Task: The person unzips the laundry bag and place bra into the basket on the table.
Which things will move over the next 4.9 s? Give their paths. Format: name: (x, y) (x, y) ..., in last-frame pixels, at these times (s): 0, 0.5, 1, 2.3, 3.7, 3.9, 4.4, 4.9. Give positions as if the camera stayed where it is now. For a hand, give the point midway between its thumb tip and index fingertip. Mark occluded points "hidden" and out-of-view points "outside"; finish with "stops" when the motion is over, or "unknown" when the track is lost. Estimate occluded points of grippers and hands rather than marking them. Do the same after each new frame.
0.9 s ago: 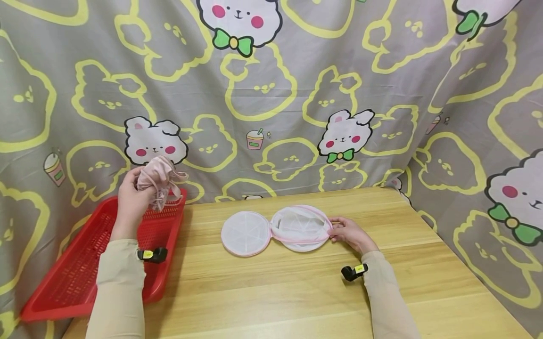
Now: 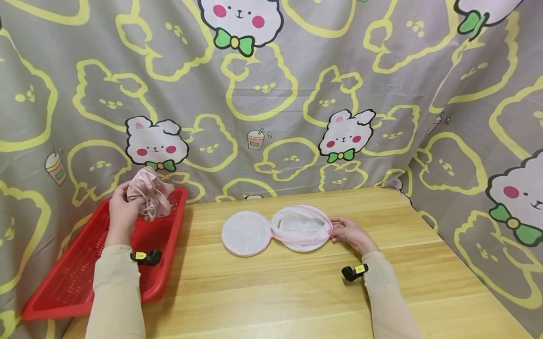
pink satin bra: (149, 193) (148, 198) (148, 203) (152, 218) (155, 228) stops
left hand: (136, 190) (134, 194) (131, 199) (137, 219) (132, 204) (133, 199) (142, 184) (159, 178)

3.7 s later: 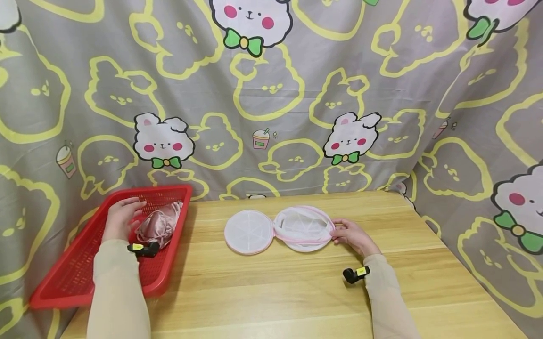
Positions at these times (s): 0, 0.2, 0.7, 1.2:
left hand: (139, 199) (140, 194) (149, 180) (166, 174)

